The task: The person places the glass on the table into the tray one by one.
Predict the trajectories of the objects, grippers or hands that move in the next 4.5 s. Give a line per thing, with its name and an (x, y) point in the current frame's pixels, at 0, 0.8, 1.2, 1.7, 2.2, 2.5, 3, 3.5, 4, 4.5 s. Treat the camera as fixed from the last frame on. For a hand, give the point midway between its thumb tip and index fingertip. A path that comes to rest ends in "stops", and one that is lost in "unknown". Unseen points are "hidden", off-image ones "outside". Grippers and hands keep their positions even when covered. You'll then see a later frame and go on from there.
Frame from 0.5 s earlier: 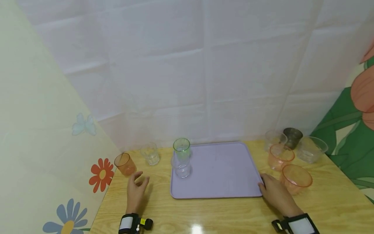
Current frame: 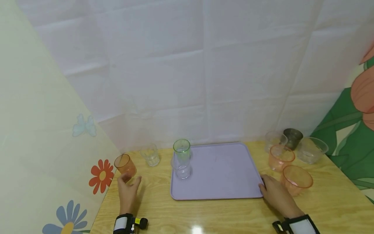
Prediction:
pink tinted glass: (125, 166) (125, 166) (125, 166) (125, 166) (125, 166) (126, 165) (126, 166) (124, 167) (128, 167) (134, 167)
left hand: (141, 175) (131, 172) (130, 168) (129, 165) (130, 162) (131, 161) (133, 162) (132, 163) (136, 163) (142, 163)

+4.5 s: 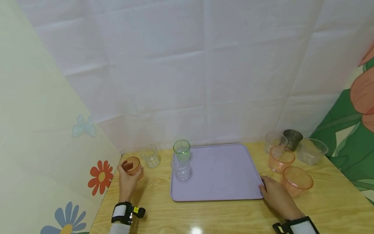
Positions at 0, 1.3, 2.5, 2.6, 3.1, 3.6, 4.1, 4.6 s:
pink tinted glass: (133, 168) (143, 171) (157, 173) (158, 173) (163, 175) (170, 179) (174, 181) (176, 182)
left hand: (142, 164) (152, 167) (167, 170) (168, 170) (175, 172) (181, 177) (184, 179) (187, 181)

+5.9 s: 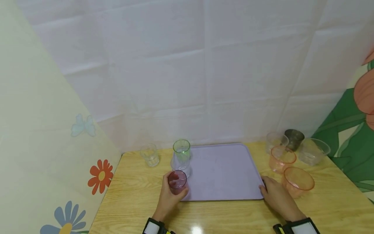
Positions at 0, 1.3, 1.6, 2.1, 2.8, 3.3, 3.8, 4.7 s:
left hand: (189, 182) (185, 180) (180, 178) (173, 174) (164, 169) (160, 166) (157, 163) (153, 160)

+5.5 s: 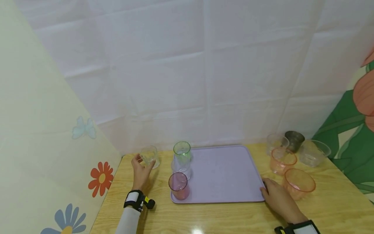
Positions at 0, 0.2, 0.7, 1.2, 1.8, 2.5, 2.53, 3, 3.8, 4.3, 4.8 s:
clear glass: (150, 157) (150, 157) (150, 157) (150, 157) (150, 157) (151, 158) (151, 158) (152, 158) (154, 156) (156, 152) (157, 151)
left hand: (154, 157) (154, 157) (154, 155) (156, 153) (157, 154) (158, 155) (158, 155) (159, 156) (162, 153) (164, 150) (165, 149)

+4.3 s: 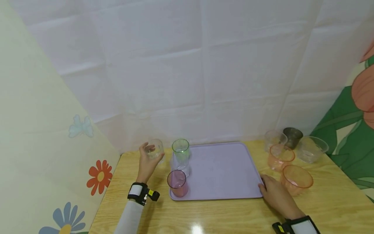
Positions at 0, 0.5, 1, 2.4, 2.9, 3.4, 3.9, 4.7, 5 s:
clear glass: (155, 150) (156, 149) (158, 149) (166, 146) (168, 145) (171, 144) (173, 144) (179, 144) (182, 144)
left hand: (163, 148) (164, 147) (165, 146) (173, 144) (176, 143) (179, 143) (182, 142) (187, 142) (190, 142)

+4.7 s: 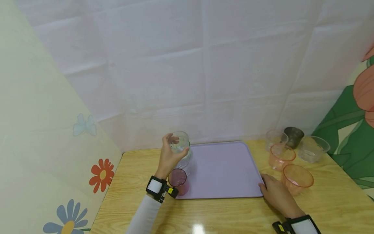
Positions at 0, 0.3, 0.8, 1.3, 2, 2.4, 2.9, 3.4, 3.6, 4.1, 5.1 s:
clear glass: (179, 143) (182, 143) (184, 143) (187, 142) (193, 143) (197, 143) (202, 142) (204, 142) (205, 143) (208, 142) (214, 143)
left hand: (188, 141) (191, 141) (193, 140) (197, 140) (202, 141) (207, 140) (211, 140) (214, 141) (214, 141) (217, 140) (222, 140)

